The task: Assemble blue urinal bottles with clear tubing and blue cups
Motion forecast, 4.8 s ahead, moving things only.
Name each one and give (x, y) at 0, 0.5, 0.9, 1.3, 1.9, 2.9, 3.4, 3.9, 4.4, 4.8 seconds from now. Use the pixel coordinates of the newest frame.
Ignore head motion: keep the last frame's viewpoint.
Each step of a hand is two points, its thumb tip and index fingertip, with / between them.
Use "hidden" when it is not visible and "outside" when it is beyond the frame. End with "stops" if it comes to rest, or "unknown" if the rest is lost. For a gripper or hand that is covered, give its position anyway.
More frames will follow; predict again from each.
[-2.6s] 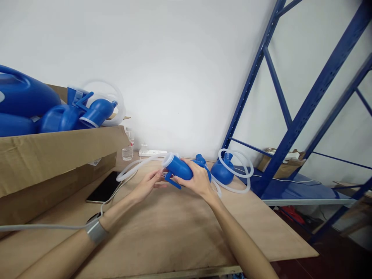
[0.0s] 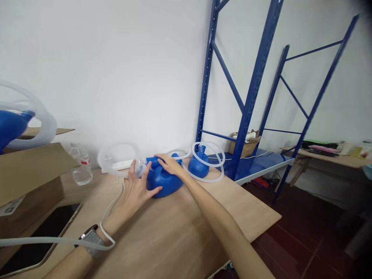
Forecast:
blue urinal bottle: (163, 180) (163, 173) (164, 168) (158, 162) (155, 157) (155, 161) stops
clear corrugated tube: (116, 147) (85, 173) (93, 163) (102, 158) (104, 164) stops
blue urinal bottle: (199, 165) (199, 165) (199, 165) (199, 165) (198, 165) (190, 174) (190, 177) (171, 185) stops
blue handled cup: (176, 158) (176, 158) (176, 158) (176, 158) (176, 158) (176, 190) (176, 200) (134, 210) (134, 218) (137, 204)
clear corrugated tube: (212, 160) (212, 160) (212, 160) (212, 160) (212, 160) (201, 162) (185, 164) (167, 170) (179, 179) (179, 179)
translucent lid with strap: hidden hidden hidden hidden hidden (163, 191) (162, 204) (112, 214) (111, 220) (105, 213)
left hand: (159, 184)/(149, 162) (148, 165)/(145, 162) (149, 165)/(147, 149) (147, 157)/(149, 148) (159, 162)/(155, 148) (157, 170)/(154, 157) (171, 223)/(172, 190) (125, 220)/(124, 201) (123, 235)/(119, 211) (117, 213)/(116, 203)
right hand: (158, 160)/(153, 155) (152, 165)/(148, 163) (159, 166)/(156, 162) (156, 160)/(152, 157) (180, 157)/(186, 152) (193, 188)/(184, 182) (184, 166)/(184, 156) (166, 174)/(161, 158) (131, 238)/(128, 208) (135, 218)/(138, 191)

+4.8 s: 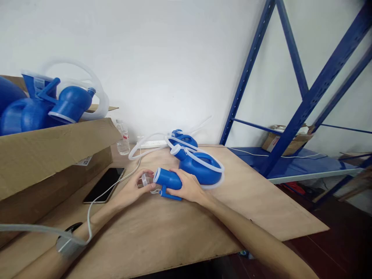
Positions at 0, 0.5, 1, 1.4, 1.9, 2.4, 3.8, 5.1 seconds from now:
blue handled cup: (169, 179) (172, 174) (169, 176) (169, 177) (168, 179) (170, 177) (157, 184) (167, 179)
translucent lid with strap: (145, 180) (148, 176) (152, 188) (151, 194) (153, 193) (144, 186) (138, 203) (138, 203)
white plastic ring: (157, 175) (161, 169) (158, 171) (156, 173) (155, 174) (158, 173) (141, 181) (138, 185)
left hand: (155, 182)/(152, 175) (154, 186)/(159, 180) (160, 188)/(152, 192) (164, 195)/(161, 196) (164, 193)/(145, 198) (149, 182)/(151, 172) (143, 178)/(143, 171) (149, 182)/(142, 183)
right hand: (167, 190)/(169, 169) (168, 184)/(173, 166) (166, 186)/(171, 167) (166, 188)/(170, 167) (165, 189)/(168, 168) (166, 189)/(173, 163) (171, 188)/(166, 173) (182, 181)/(175, 169)

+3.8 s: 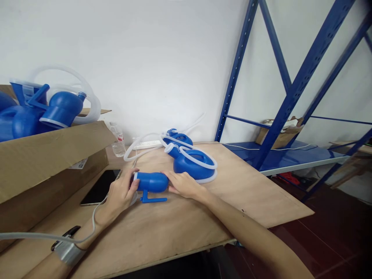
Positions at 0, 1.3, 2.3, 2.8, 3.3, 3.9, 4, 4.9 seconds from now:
blue handled cup: (152, 182) (162, 177) (150, 186) (149, 181) (150, 182) (151, 190) (152, 190) (141, 176)
left hand: (137, 177)/(138, 171) (144, 181)/(138, 182) (144, 185)/(140, 178) (142, 175)/(137, 182) (142, 175)/(138, 179) (145, 190)/(141, 180) (144, 190)/(140, 180) (132, 173)/(128, 173)
right hand: (166, 186)/(160, 172) (177, 178)/(170, 167) (171, 184)/(159, 177) (173, 179)/(163, 174) (169, 182)/(162, 170) (163, 178)/(165, 190) (165, 178)/(166, 190) (174, 177)/(169, 168)

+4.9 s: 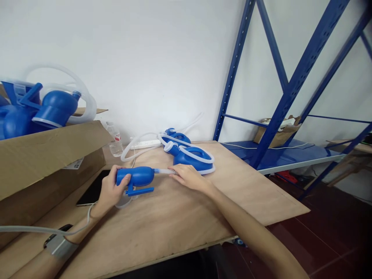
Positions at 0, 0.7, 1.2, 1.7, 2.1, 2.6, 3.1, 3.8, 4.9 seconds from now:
blue urinal bottle: (193, 159) (193, 159) (193, 159) (193, 159) (193, 159) (191, 161) (193, 165) stops
blue handled cup: (137, 176) (152, 195) (154, 194) (149, 185) (140, 170) (144, 169) (143, 173) stops
clear corrugated tube: (199, 159) (201, 160) (202, 158) (200, 158) (200, 159) (213, 160) (213, 160) (209, 154) (209, 151)
left hand: (128, 173)/(125, 173) (143, 204)/(144, 190) (140, 199)/(141, 187) (137, 173)/(137, 182) (134, 173)/(130, 163) (140, 171)/(139, 164) (173, 156)/(168, 150) (169, 158)/(165, 158) (163, 154)/(162, 159)
right hand: (171, 177)/(167, 168) (171, 192)/(169, 195) (170, 191)/(165, 193) (170, 182)/(166, 180) (174, 179)/(175, 176) (176, 148)/(177, 142) (181, 153)/(177, 148) (178, 152)/(178, 152) (171, 164)/(171, 144)

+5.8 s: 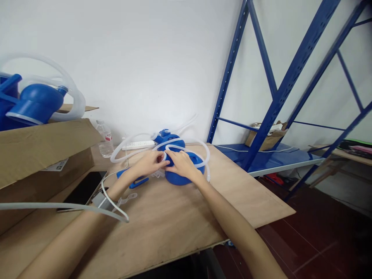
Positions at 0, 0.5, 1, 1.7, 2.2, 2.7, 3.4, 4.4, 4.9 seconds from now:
clear corrugated tube: (203, 155) (203, 155) (203, 155) (203, 155) (203, 155) (203, 155) (190, 156) stops
white plastic ring: hidden hidden (112, 198) (113, 194) (114, 192) (130, 179) (164, 153) (165, 155) (161, 151)
white plastic ring: (164, 157) (162, 159) (154, 170) (148, 199) stops
left hand: (168, 161)/(161, 163) (166, 161)/(155, 162) (157, 176)/(148, 178) (130, 177)/(131, 179) (113, 197)/(112, 198) (133, 183)/(130, 184) (166, 152)/(166, 147) (172, 156)/(169, 146) (158, 160)/(155, 149)
right hand: (164, 166)/(164, 152) (163, 170)/(162, 153) (166, 165)/(168, 152) (167, 166)/(170, 150) (172, 165)/(173, 154) (178, 166)/(178, 149) (189, 158)/(193, 153) (194, 159)/(193, 155) (194, 157)/(194, 153)

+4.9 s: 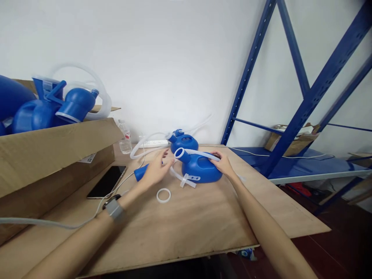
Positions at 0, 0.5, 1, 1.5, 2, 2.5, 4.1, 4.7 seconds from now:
blue handled cup: (142, 173) (147, 167) (140, 164) (152, 179) (152, 177) (151, 179) (159, 159) (153, 166)
clear corrugated tube: (203, 154) (210, 160) stops
white plastic ring: (163, 195) (163, 195) (162, 183) (160, 169) (159, 169) (158, 170) (164, 152) (160, 158)
left hand: (173, 158)/(170, 148) (149, 171)/(144, 160) (148, 165)/(140, 149) (161, 178)/(158, 159) (157, 176)/(155, 160) (161, 182)/(157, 162) (166, 164)/(159, 150) (160, 165)/(157, 153)
right hand: (208, 158)/(209, 154) (185, 177)/(181, 150) (164, 175)/(160, 173) (153, 173)/(148, 163) (156, 176)/(150, 165) (154, 175)/(153, 165) (154, 171)/(154, 167) (133, 217)/(129, 203)

